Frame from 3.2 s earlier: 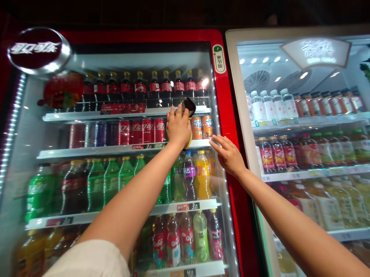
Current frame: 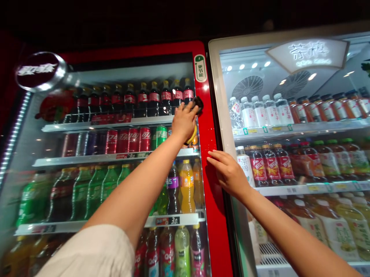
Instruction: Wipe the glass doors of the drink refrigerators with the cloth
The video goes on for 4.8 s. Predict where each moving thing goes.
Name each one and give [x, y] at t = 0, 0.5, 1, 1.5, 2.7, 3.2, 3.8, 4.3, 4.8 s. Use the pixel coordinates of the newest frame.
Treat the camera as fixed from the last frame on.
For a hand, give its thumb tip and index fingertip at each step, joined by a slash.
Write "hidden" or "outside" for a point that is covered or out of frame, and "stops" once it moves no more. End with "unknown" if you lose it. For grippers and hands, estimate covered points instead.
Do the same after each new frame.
dark gray and yellow cloth: [195, 112] [183, 117] [183, 122] [178, 127] [123, 139] [130, 136] [121, 143] [137, 135] [91, 146]
left hand: [195, 117]/[198, 108] [183, 122]/[186, 112] [180, 126]/[185, 116] [175, 132]/[180, 121] [123, 143]/[128, 131] [127, 141]/[133, 130] [118, 148]/[124, 137] [134, 144]/[141, 133] [92, 151]/[95, 140]
right hand: [219, 168]/[204, 160] [200, 146]/[190, 133] [195, 145]/[188, 130] [195, 146]/[190, 131] [153, 152]/[143, 146] [152, 155]/[140, 143] [150, 156]/[138, 145] [152, 156]/[137, 145] [153, 157]/[139, 146]

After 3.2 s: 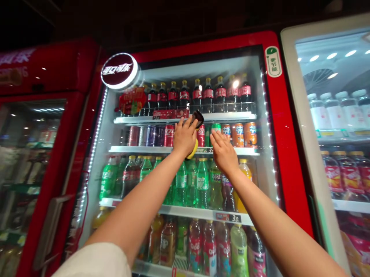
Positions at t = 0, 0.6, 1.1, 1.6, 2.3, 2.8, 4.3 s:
dark gray and yellow cloth: [195, 127] [187, 133] [203, 126] [160, 134] [165, 144] [138, 145] [136, 142]
left hand: [194, 131]/[197, 121] [185, 137]/[189, 127] [200, 135]/[205, 124] [162, 138]/[163, 128] [162, 151]/[168, 141] [139, 150]/[142, 140] [134, 146]/[140, 136]
right hand: [216, 147]/[206, 134] [215, 147]/[205, 136] [216, 148]/[205, 135] [216, 149]/[206, 136] [185, 153]/[177, 146] [171, 151]/[164, 146] [154, 152]/[150, 148]

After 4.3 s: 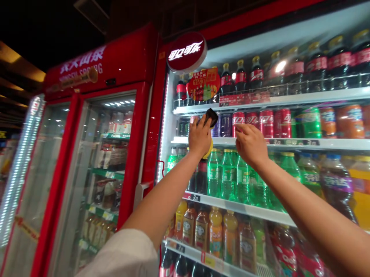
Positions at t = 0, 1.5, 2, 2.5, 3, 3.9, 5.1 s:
dark gray and yellow cloth: [209, 125] [166, 147] [178, 156] [171, 147] [201, 147] [275, 148] outside
left hand: [208, 130]/[212, 119] [167, 150]/[167, 140] [181, 162]/[180, 151] [175, 149]/[171, 139] [201, 151]/[204, 139] [269, 160]/[278, 144] [362, 182]/outside
right hand: [238, 136]/[229, 132] [219, 147]/[209, 135] [219, 146]/[210, 134] [224, 145]/[209, 135] [269, 163]/[252, 157] [340, 179]/[323, 168] outside

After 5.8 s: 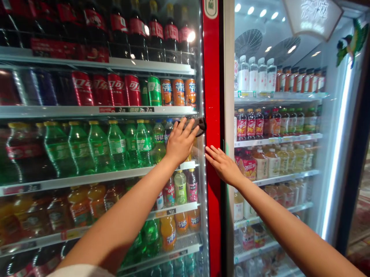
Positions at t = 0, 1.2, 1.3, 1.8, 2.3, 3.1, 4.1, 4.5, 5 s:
dark gray and yellow cloth: [197, 129] [202, 160] [204, 159] [219, 150] [233, 148] [244, 166] [235, 170] [246, 169] [252, 171]
left hand: [192, 140]/[201, 128] [199, 171]/[206, 158] [202, 170]/[207, 157] [217, 162]/[221, 149] [227, 155]/[235, 146] [235, 174]/[243, 164] [227, 181]/[222, 167] [233, 176]/[221, 162] [227, 173]/[218, 165]
right hand: [216, 163]/[203, 155] [226, 190]/[212, 182] [226, 192]/[211, 183] [240, 191]/[225, 180] [251, 188]/[238, 173] [253, 169]/[246, 159] [230, 180]/[226, 165] [243, 173]/[238, 166] [244, 183]/[246, 168]

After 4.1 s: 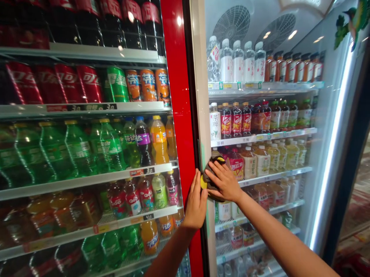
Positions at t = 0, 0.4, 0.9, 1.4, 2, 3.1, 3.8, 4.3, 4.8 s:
dark gray and yellow cloth: [214, 174] [227, 172] [235, 174] [237, 176] [260, 194] hidden hidden hidden hidden
white-framed glass refrigerator door: [267, 146] [267, 146] [267, 146] [267, 146] [292, 148] [340, 170] outside outside outside
left hand: [202, 189]/[198, 172] [211, 181]/[198, 166] [207, 177]/[197, 168] [210, 173]/[200, 169] [228, 194]/[218, 192] outside unknown
right hand: [208, 186]/[204, 169] [225, 176]/[218, 169] [226, 188]/[228, 171] [230, 186]/[229, 171] [255, 203]/[253, 193] unknown

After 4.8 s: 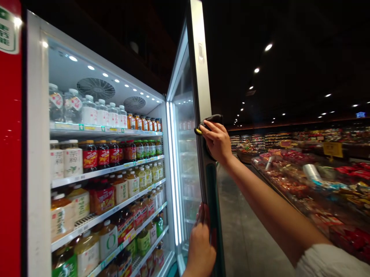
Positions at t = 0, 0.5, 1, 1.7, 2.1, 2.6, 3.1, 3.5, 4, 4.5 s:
dark gray and yellow cloth: [209, 129] [201, 101] [204, 78] [202, 98] [201, 78] [219, 109] [221, 130] [219, 143] [233, 142] [233, 140]
white-framed glass refrigerator door: [192, 158] [188, 154] [187, 151] [186, 152] [187, 149] [193, 151] [196, 152] [194, 152] [203, 153] [204, 153]
left hand: [206, 231]/[210, 208] [206, 170]/[204, 152] [209, 170]/[208, 152] [203, 131]/[196, 114] [202, 131]/[199, 114] [213, 147]/[212, 130] [218, 180]/[217, 161] [219, 187]/[216, 169] [222, 184]/[228, 170] [222, 166]/[225, 154]
right hand: [205, 137]/[198, 132] [197, 108]/[190, 102] [199, 87]/[193, 78] [196, 100]/[188, 94] [196, 86]/[190, 77] [213, 116]/[207, 107] [217, 139]/[210, 130] [215, 151]/[207, 142] [229, 147]/[225, 136] [232, 146]/[225, 139]

